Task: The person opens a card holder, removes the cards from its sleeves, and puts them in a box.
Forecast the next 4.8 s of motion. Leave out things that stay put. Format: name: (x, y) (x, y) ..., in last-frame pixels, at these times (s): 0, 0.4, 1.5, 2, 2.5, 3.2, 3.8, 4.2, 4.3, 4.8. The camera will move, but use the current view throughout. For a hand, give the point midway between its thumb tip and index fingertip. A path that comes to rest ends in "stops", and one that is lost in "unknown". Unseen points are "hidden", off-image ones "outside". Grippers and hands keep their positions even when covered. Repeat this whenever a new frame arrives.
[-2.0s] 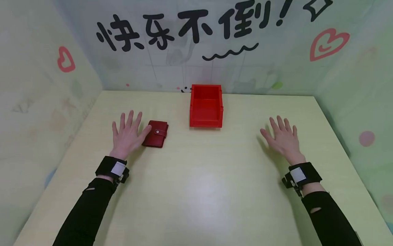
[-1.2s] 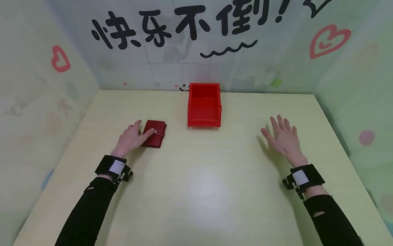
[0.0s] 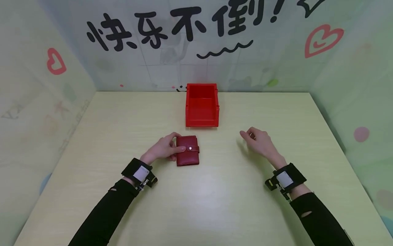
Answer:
dark red card holder: (187, 150) (202, 153) (207, 153) (207, 153) (207, 153) (207, 153) (206, 153) (208, 155) (208, 155) (208, 158)
left hand: (181, 142) (194, 145) (199, 144) (200, 144) (200, 144) (199, 145) (203, 141) (204, 144) (204, 144) (196, 141)
right hand: (239, 136) (214, 149) (209, 153) (210, 153) (218, 150) (215, 143) (214, 145) (211, 147) (211, 148) (212, 151)

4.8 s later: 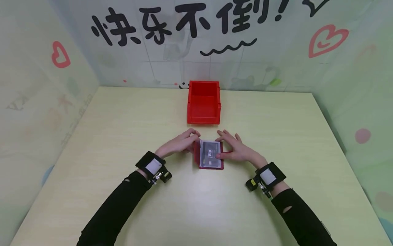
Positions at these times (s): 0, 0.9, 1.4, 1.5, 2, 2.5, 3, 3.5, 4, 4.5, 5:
dark red card holder: (209, 155) (201, 155) stops
black VIP card: (211, 154) (211, 154) (211, 154) (211, 154) (210, 156) (209, 156) (208, 155) (205, 154) (196, 151) (196, 127) (204, 104)
left hand: (197, 138) (190, 145) (198, 146) (199, 146) (200, 150) (200, 150) (198, 149) (199, 150) (192, 148) (193, 123) (201, 104)

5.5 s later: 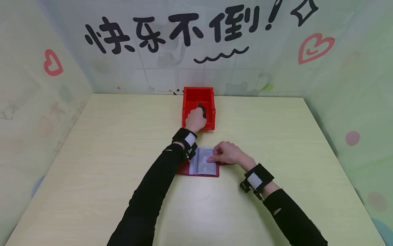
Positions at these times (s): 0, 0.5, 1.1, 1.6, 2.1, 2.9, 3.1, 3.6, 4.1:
black VIP card: (202, 111) (200, 111) (196, 113) (196, 115) stops
left hand: (202, 118) (202, 119) (202, 118) (203, 118) (201, 150) (199, 146) (195, 147) (193, 152) (196, 154)

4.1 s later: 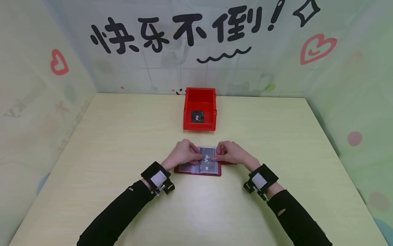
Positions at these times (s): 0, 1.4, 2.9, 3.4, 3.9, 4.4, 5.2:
black VIP card: (208, 160) (207, 160) (197, 159) (189, 149) (192, 125) (195, 112) (199, 111)
left hand: (199, 153) (197, 156) (192, 155) (186, 143) (188, 122) (190, 111) (199, 118)

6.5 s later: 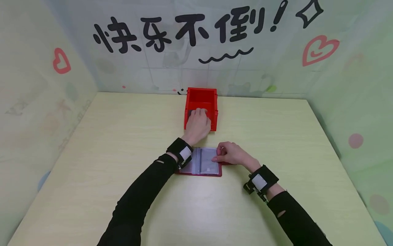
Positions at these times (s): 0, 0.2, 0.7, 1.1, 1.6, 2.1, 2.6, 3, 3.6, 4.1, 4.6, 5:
left hand: (204, 117) (205, 125) (205, 147) (204, 148) (203, 146) (201, 146) (194, 149) (189, 149) (195, 151) (197, 154) stops

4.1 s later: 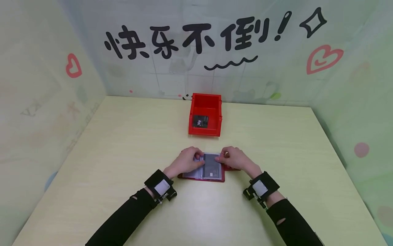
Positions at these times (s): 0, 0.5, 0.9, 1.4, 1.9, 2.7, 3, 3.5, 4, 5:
black card: (212, 166) (211, 166) (211, 166) (208, 165) (205, 164) (193, 157) (194, 144) (200, 124) (205, 115) (203, 115)
left hand: (201, 158) (203, 160) (202, 159) (199, 157) (196, 158) (192, 145) (193, 137) (198, 124) (203, 120) (206, 125)

